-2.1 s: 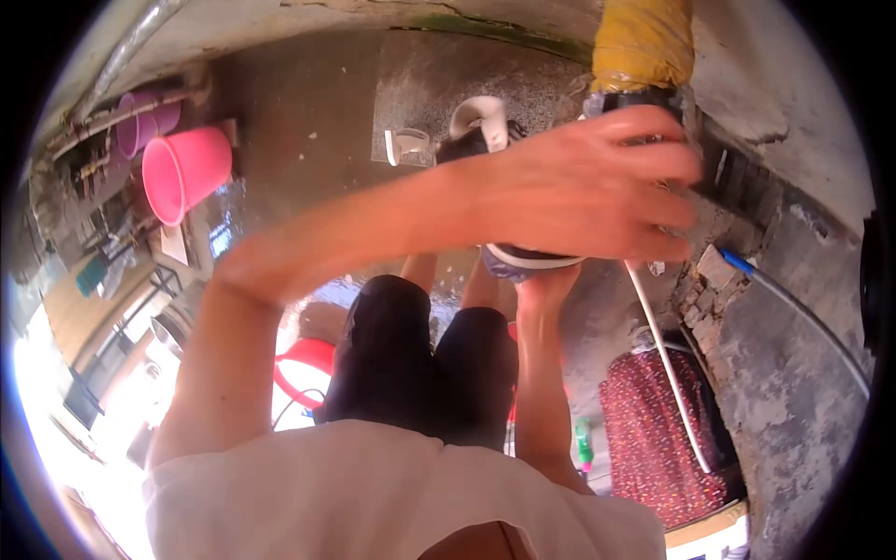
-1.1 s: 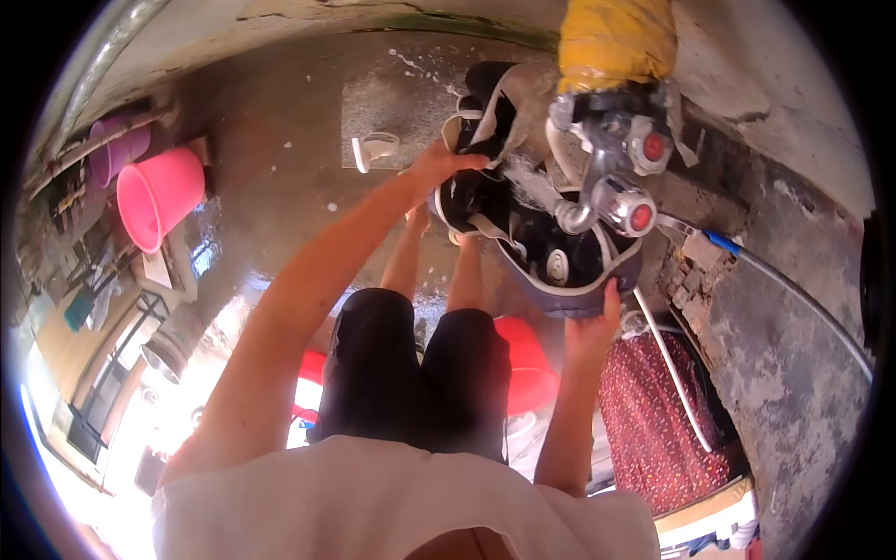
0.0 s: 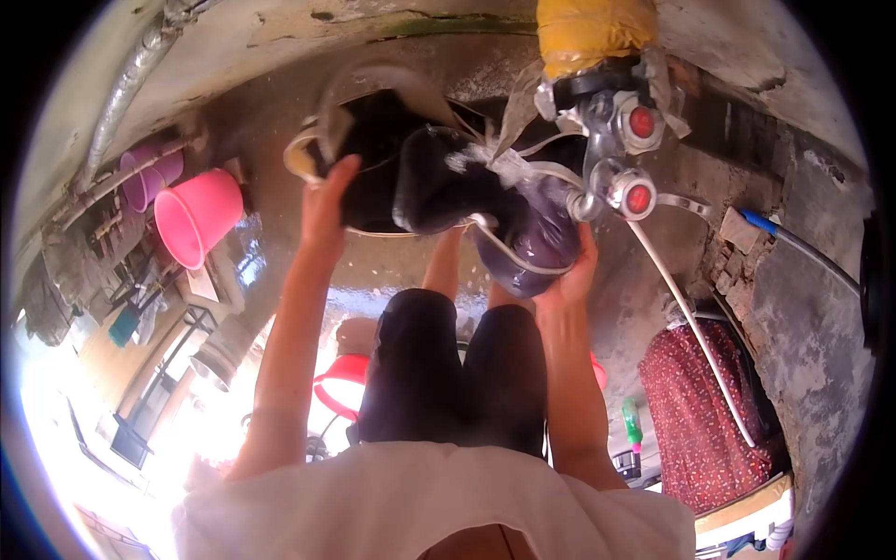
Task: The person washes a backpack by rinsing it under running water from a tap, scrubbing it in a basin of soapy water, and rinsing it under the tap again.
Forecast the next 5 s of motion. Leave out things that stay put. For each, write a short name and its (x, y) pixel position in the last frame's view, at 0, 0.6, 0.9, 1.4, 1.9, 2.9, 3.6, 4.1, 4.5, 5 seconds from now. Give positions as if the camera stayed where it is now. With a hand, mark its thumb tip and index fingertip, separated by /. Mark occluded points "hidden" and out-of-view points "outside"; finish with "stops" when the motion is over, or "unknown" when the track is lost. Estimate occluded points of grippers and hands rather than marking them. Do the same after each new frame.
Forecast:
black backpack with beige straps: (448, 189) (516, 227) (476, 173) (432, 193) (487, 181) (567, 259) (515, 199) (507, 187) (513, 218) (450, 281)
chrome tap lever: (685, 204) (685, 204) (685, 204) (685, 204) (685, 204) (685, 204) (685, 204) (685, 204) (685, 204) (635, 218)
left hand: (350, 162)/(354, 154) (445, 197)/(438, 189) (404, 174)/(413, 158) (346, 230)/(376, 195) (480, 223)/(485, 207) (532, 197)/(524, 172) (424, 190)/(437, 168) (504, 240)/(473, 196) (547, 285)/(541, 234) (518, 410)/(521, 363)
right hand: (585, 216)/(560, 196) (626, 242)/(603, 217) (614, 201)/(599, 191) (568, 197)/(586, 180) (497, 223)/(504, 214) (634, 297)/(616, 273) (634, 225)/(625, 205) (608, 208)/(602, 185) (679, 268)/(698, 234) (585, 209)/(621, 142)

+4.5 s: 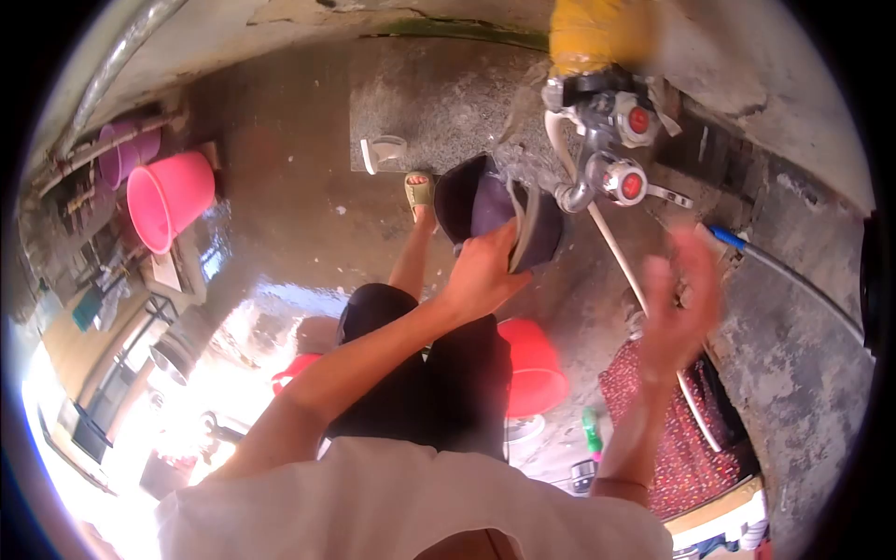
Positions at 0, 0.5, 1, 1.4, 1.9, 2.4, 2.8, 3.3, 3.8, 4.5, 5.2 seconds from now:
black backpack with beige straps: (498, 210) (437, 263) outside outside outside (291, 531) (291, 529) (294, 536) (292, 538) (282, 545) (270, 541)
chrome tap lever: (671, 196) (625, 205) hidden hidden hidden hidden hidden hidden hidden hidden hidden
left hand: (528, 277)/(524, 227) (500, 397)/(506, 348) outside outside (334, 539)/(329, 535) (322, 497)/(329, 485) (328, 504)/(329, 501) (293, 540)/(294, 538) (282, 539)/(283, 537) (294, 519)/(288, 516) (294, 529)/(292, 531)
right hand: (662, 257)/(680, 227) (584, 190)/(621, 133) (531, 322)/(529, 297) (237, 485)/(243, 460) outside outside (289, 553)/(286, 554) (293, 545)/(291, 547) (290, 551)/(287, 552) outside outside

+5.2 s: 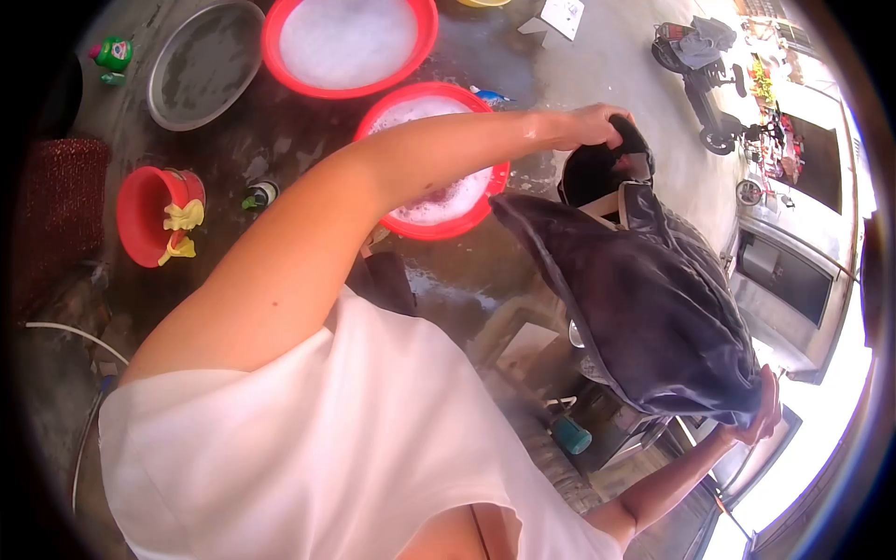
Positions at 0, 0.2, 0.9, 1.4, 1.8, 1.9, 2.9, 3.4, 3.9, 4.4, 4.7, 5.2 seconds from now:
black backpack with beige straps: (644, 294) (630, 290) (654, 264) (657, 215) (634, 201) (625, 201) (591, 170) (668, 203) (658, 180) (590, 165) (575, 122) (544, 108)
left hand: (615, 145)/(631, 141) (629, 131)/(648, 133) (512, 138)/(518, 172) (559, 130)/(564, 138) (529, 170)/(533, 176) (517, 141)/(521, 148) (681, 145)/(684, 139) (554, 91)/(559, 94) (535, 130)/(540, 141) (502, 122)/(509, 130) (503, 122)/(507, 127) (493, 140)/(496, 131)
right hand: (738, 409)/(767, 373) (703, 388)/(732, 350) (812, 282)/(824, 276) (794, 250)/(798, 240) (782, 233)/(777, 218) (786, 251)/(784, 234) (688, 191)/(693, 186) (795, 252)/(798, 224) (781, 232)/(781, 197) (764, 210)/(778, 189) (735, 185)/(729, 167) (418, 213)/(484, 196)

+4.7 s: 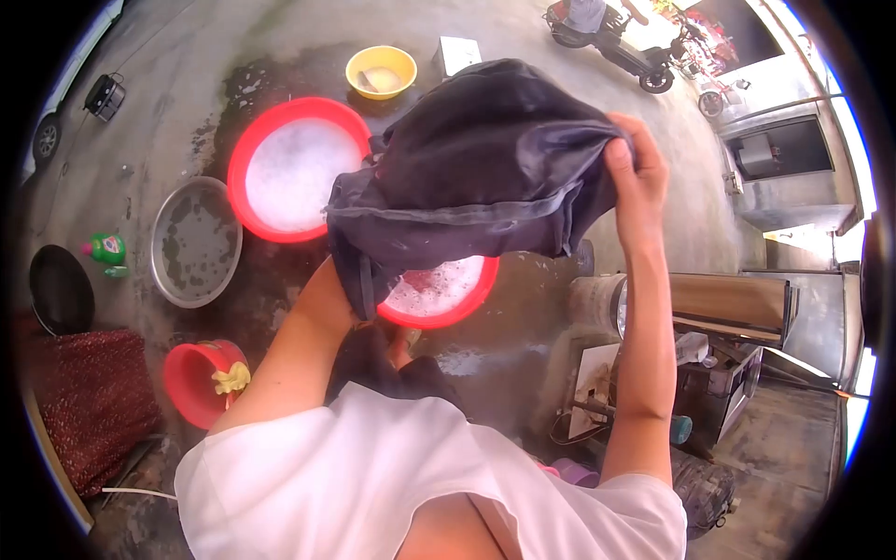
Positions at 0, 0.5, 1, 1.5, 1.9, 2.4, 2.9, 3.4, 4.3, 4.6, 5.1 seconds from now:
black backpack with beige straps: (476, 175) (462, 171) (493, 219) (519, 220) (524, 203) (577, 213) (392, 447) outside outside outside outside
left hand: (438, 202)/(447, 202) (436, 222)/(438, 212) (458, 183)/(453, 179) (503, 194)/(511, 175) (544, 133)/(569, 135) (640, 190)/(638, 190) (119, 521)/(104, 509) outside outside outside outside
right hand: (602, 137)/(595, 123) (397, 312)/(437, 276) (610, 230)/(615, 226) (568, 216)/(601, 191) (520, 257)/(504, 270) (581, 235)/(616, 223) (602, 340)/(580, 248) unknown

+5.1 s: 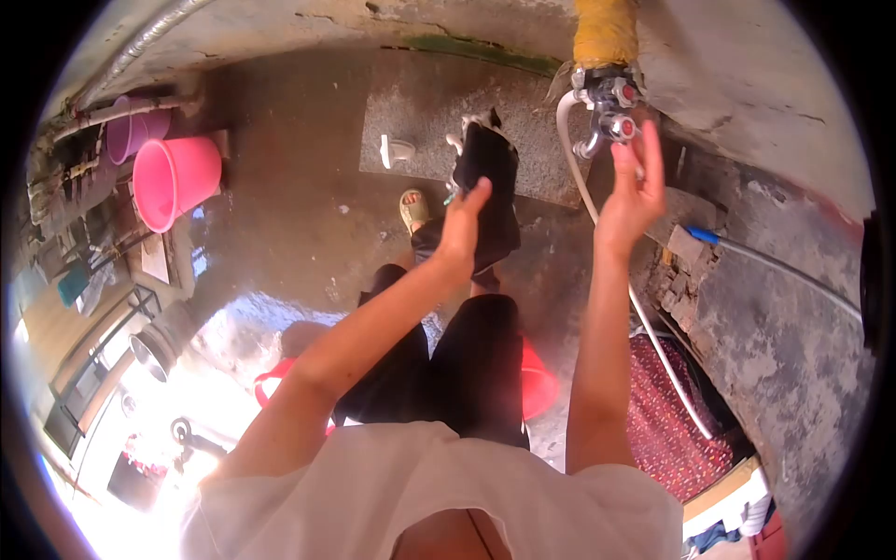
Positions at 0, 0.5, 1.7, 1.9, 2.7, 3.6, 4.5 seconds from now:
black backpack with beige straps: (483, 196) (549, 156) (504, 211) (528, 219) (511, 206) (523, 201) (486, 169)
left hand: (482, 185)/(498, 193) (516, 125)/(530, 126) (454, 192)/(440, 181) (543, 205)/(542, 178) (508, 187)/(502, 172) (522, 176)/(527, 175) (542, 197)/(525, 196)
right hand: (623, 145)/(646, 125) (553, 213)/(536, 219) (530, 216)/(535, 206) (545, 220)/(554, 206) (569, 207)/(556, 188) (565, 214)/(566, 193) (503, 190)/(498, 185)

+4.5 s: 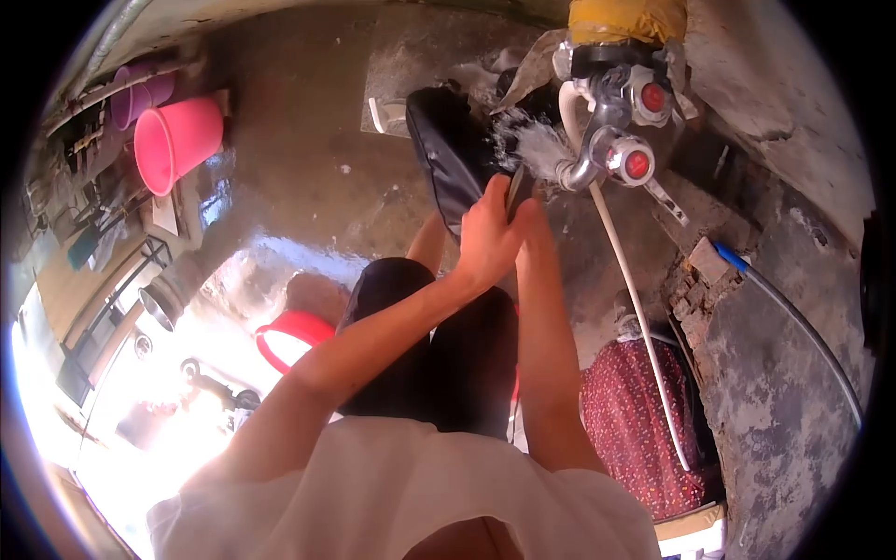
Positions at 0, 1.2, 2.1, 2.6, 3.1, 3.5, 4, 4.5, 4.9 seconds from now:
black backpack with beige straps: (469, 154) (516, 186) (465, 165) (479, 172) (487, 173) (493, 216) (526, 173) (513, 150) (473, 147)
left hand: (533, 205)/(511, 199) (510, 164)/(503, 142) (484, 240)/(485, 211) (490, 246)/(492, 216) (527, 251)/(534, 230) (453, 152)/(436, 143) (473, 102)/(497, 97) (508, 70)/(506, 68) (534, 232)/(540, 212)
right hand: (495, 178)/(490, 170) (564, 186)/(567, 161) (502, 238)/(513, 227) (514, 241)/(521, 232) (553, 208)/(563, 191) (531, 255)/(535, 229) (586, 192)/(576, 178) (524, 175)/(528, 166) (575, 143)/(536, 138)

